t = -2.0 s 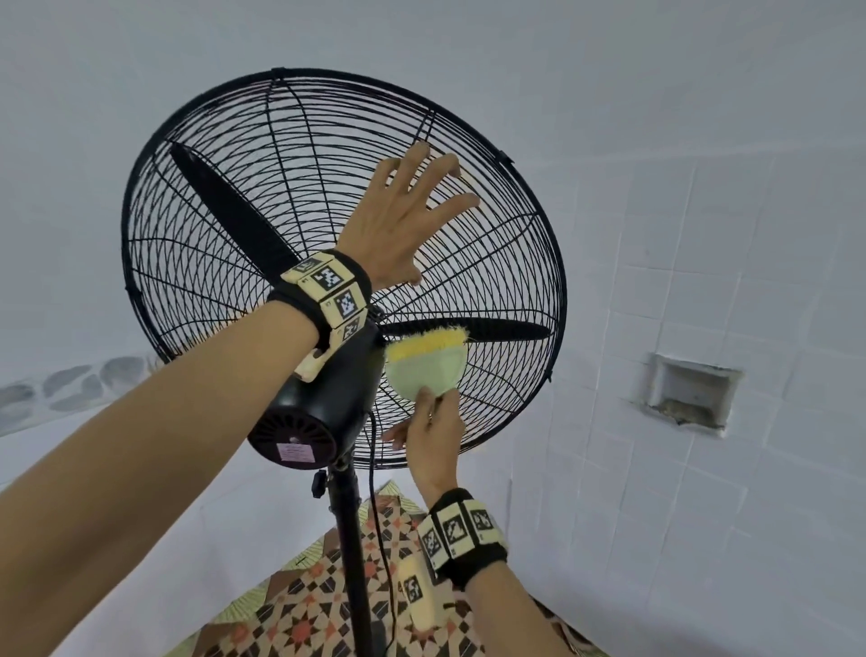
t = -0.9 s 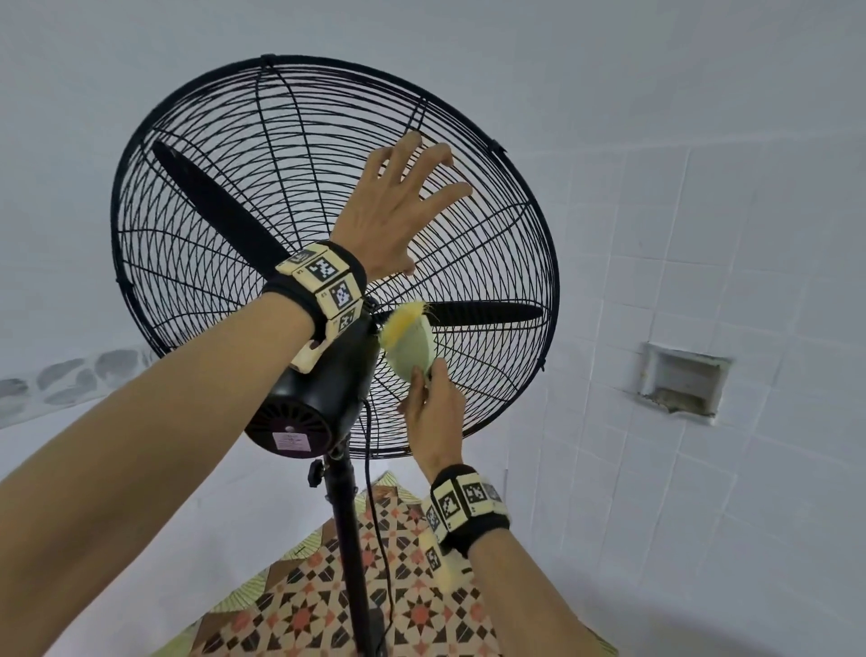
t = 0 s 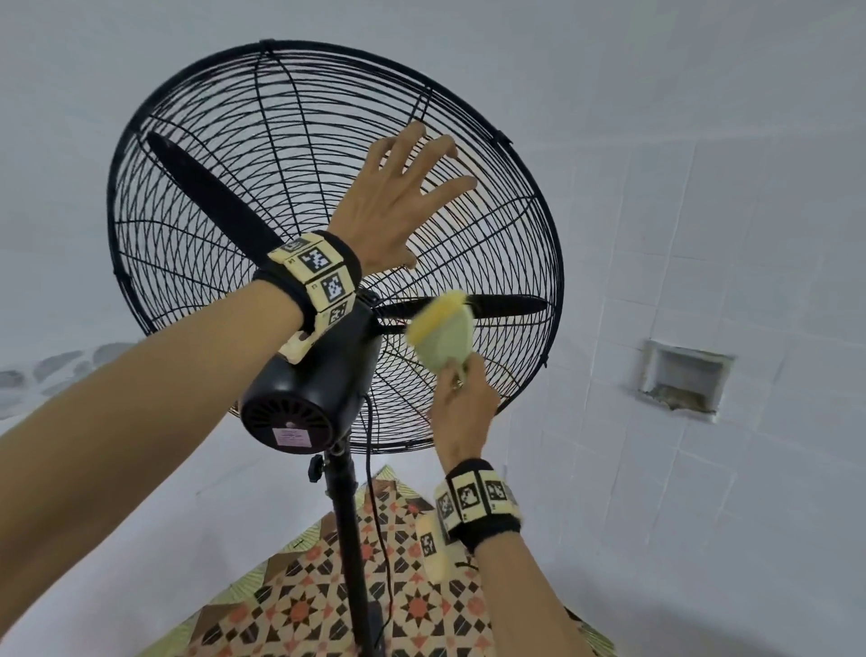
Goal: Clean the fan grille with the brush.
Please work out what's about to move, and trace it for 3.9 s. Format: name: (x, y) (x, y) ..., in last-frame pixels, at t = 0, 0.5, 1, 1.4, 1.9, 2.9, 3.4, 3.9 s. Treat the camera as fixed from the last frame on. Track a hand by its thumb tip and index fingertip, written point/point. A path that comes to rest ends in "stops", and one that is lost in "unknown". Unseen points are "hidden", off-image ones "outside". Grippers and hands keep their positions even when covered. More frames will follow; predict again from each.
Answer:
pale green brush with yellow bristles: (442, 335) (470, 346) (433, 351) (424, 340) (420, 328) (416, 325) (423, 342) (435, 311)
left hand: (404, 260)/(460, 175) (405, 260)/(460, 173) (396, 257)/(440, 174) (379, 249)/(394, 159) (393, 256)/(397, 161) stops
right hand: (453, 360)/(451, 371) (471, 373)/(466, 382) (437, 376)/(435, 384) (432, 355)/(433, 367) (428, 346)/(429, 355) (418, 348)/(424, 356) (425, 354)/(427, 364) (442, 335)/(438, 348)

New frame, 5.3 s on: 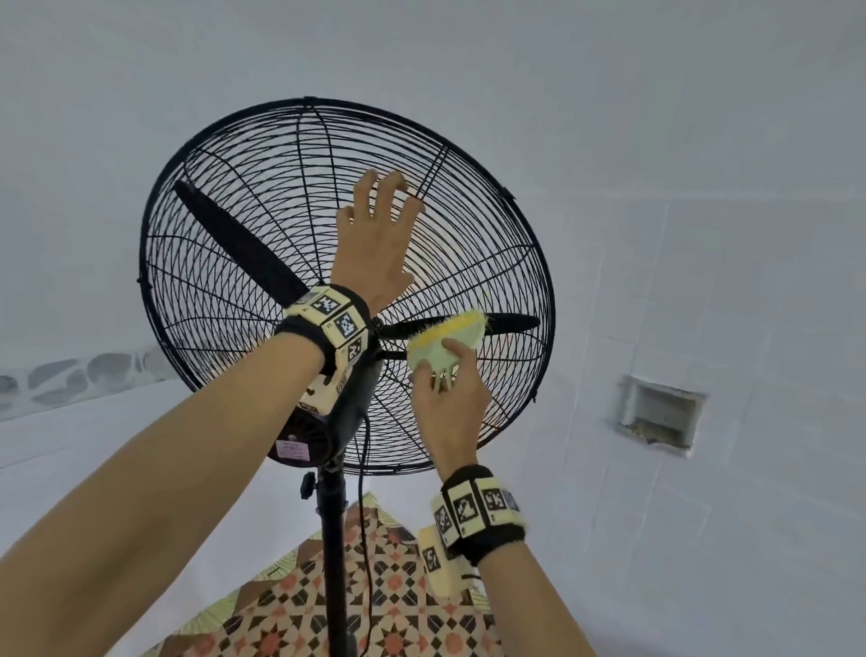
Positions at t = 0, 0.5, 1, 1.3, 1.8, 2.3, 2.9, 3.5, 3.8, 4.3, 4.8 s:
pale green brush with yellow bristles: (445, 345) (428, 332) (472, 350) (473, 325) (483, 355) (482, 311) (494, 310) (514, 361) (527, 327) (529, 363) (545, 342)
left hand: (405, 283)/(406, 213) (403, 281)/(406, 212) (406, 279)/(407, 212) (410, 277)/(410, 213) (409, 274)/(409, 212) (463, 270)/(503, 215) (465, 268)/(495, 217) (474, 269)/(495, 217) (483, 272)/(495, 224) stops
right hand: (423, 364)/(446, 339) (399, 365)/(423, 318) (455, 362)/(462, 368) (451, 347)/(462, 354) (457, 363)/(468, 369) (461, 330)/(472, 336) (480, 329)/(488, 338) (498, 364)/(507, 375) (513, 339)/(522, 351) (511, 366)/(526, 372) (541, 345)/(569, 304)

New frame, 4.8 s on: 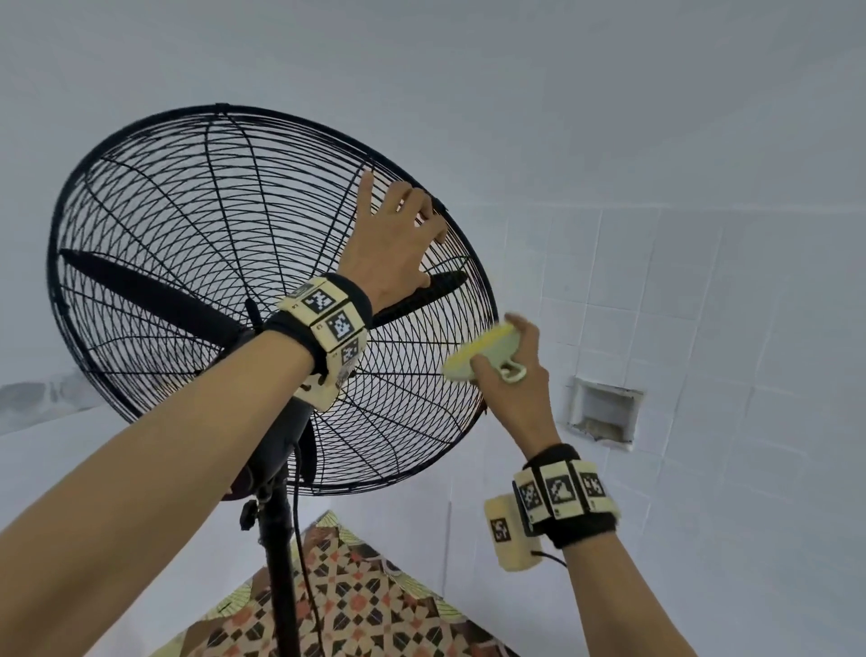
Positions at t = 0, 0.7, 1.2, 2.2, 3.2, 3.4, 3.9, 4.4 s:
pale green brush with yellow bristles: (483, 352) (480, 286) (493, 299) (467, 298) (454, 287) (440, 297) (447, 301) (396, 323)
left hand: (426, 282)/(431, 237) (429, 289)/(435, 247) (428, 292)/(432, 245) (423, 283)/(431, 237) (319, 279)/(339, 179) stops
right hand: (480, 355)/(505, 313) (505, 287)/(520, 250) (516, 302)/(531, 280) (501, 288)/(502, 268) (463, 311)/(500, 282) (456, 319)/(493, 290) (446, 334)/(491, 309) (412, 348)/(446, 311)

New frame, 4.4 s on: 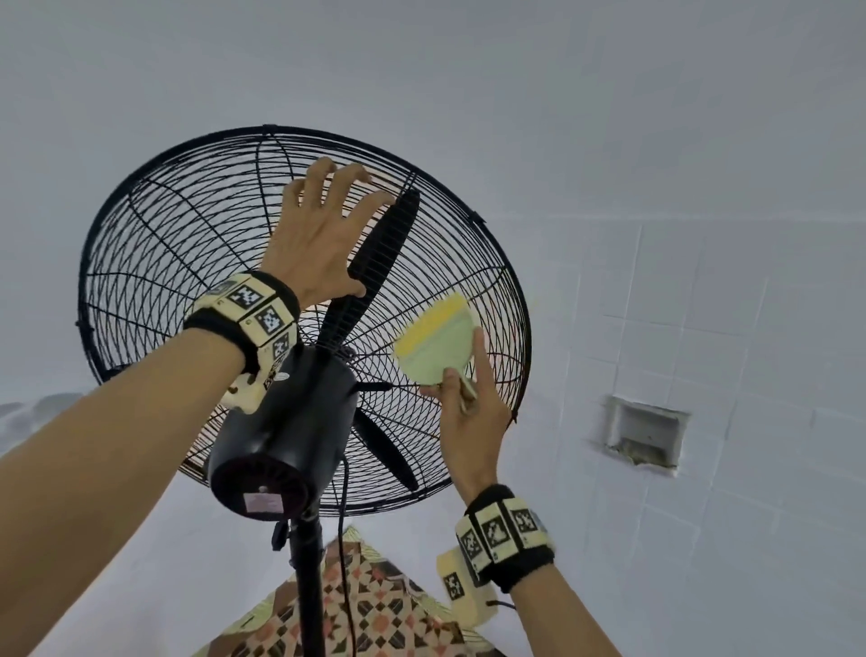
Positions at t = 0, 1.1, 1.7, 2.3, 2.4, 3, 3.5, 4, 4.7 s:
pale green brush with yellow bristles: (437, 343) (405, 368) (391, 372) (401, 366) (394, 372) (404, 349) (353, 338) (371, 341) (362, 328)
left hand: (357, 299)/(377, 200) (364, 292)/(380, 202) (365, 292)/(380, 201) (366, 290)/(379, 200) (365, 290)/(378, 200) (363, 288)/(366, 199) (345, 279)/(334, 193) stops
right hand: (454, 369)/(490, 330) (416, 394)/(454, 356) (397, 398)/(400, 393) (408, 395)/(413, 387) (406, 397)/(408, 391) (409, 379)/(413, 374) (370, 364)/(377, 357) (380, 363)/(390, 356) (377, 349)/(383, 362)

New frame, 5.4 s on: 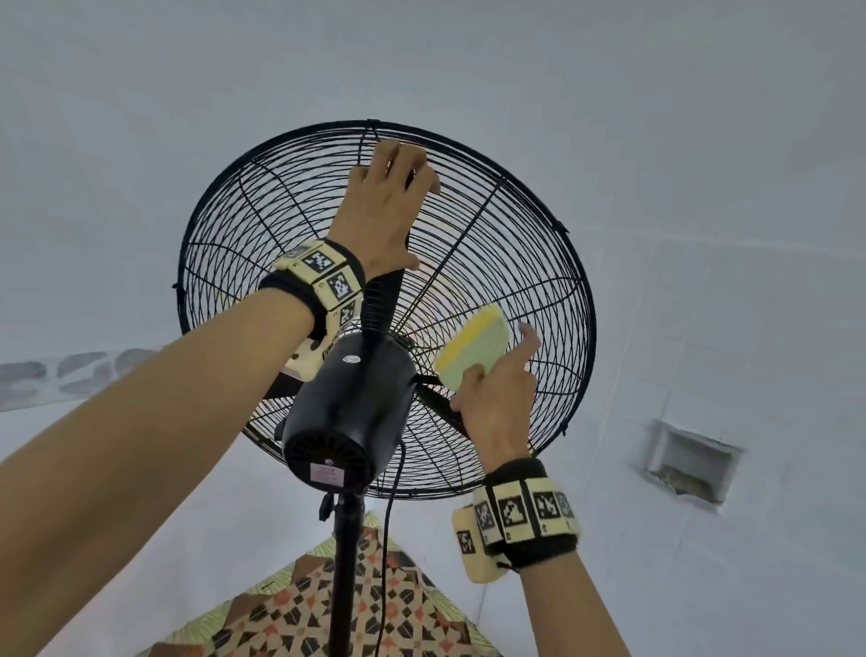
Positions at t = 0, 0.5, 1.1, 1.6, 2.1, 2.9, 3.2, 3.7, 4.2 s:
pale green brush with yellow bristles: (472, 347) (449, 323) (458, 294) (495, 313) (467, 263) (483, 253) (490, 256) (501, 256) (533, 254)
left hand: (411, 267)/(420, 193) (408, 267)/(419, 194) (410, 266)/(420, 194) (416, 266)/(422, 193) (424, 266)/(421, 192) (431, 261)/(422, 193) (429, 259)/(421, 192) (432, 256)/(423, 195) (436, 251)/(428, 197)
right hand: (479, 365)/(508, 330) (419, 337)/(442, 333) (433, 318)/(448, 315) (451, 323)/(466, 320) (441, 288)/(454, 292) (462, 268)/(475, 271) (463, 267)/(479, 270) (477, 265)/(495, 261) (527, 246)/(547, 216)

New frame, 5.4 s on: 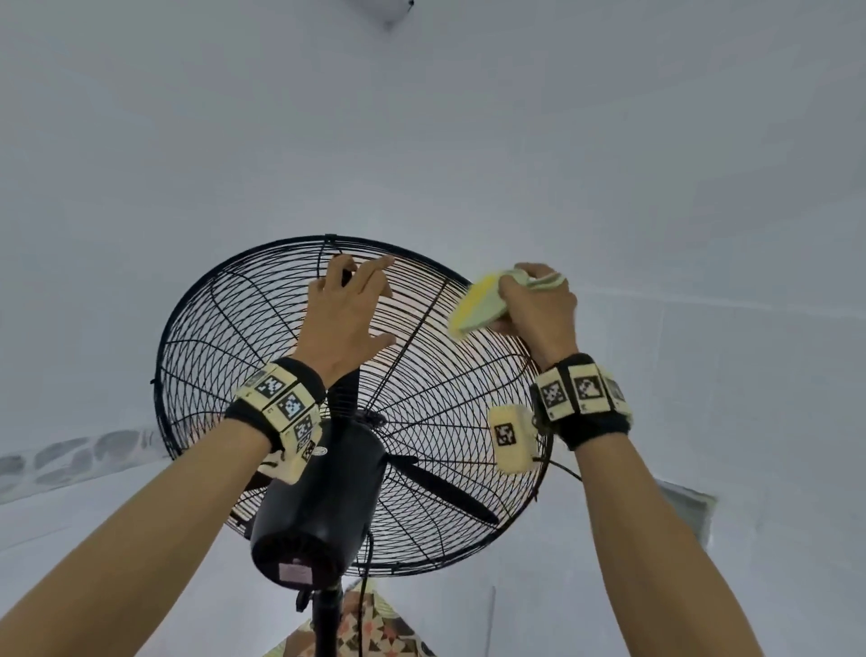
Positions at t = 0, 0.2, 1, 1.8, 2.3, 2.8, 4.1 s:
pale green brush with yellow bristles: (487, 301) (512, 330) (521, 349) (446, 289) (458, 286) (442, 302) (412, 375)
right hand: (506, 285)/(517, 274) (520, 292)/(531, 285) (531, 315)/(540, 313) (467, 273)/(470, 255) (479, 279)/(489, 252) (444, 318)/(483, 273) (417, 401)/(441, 355)

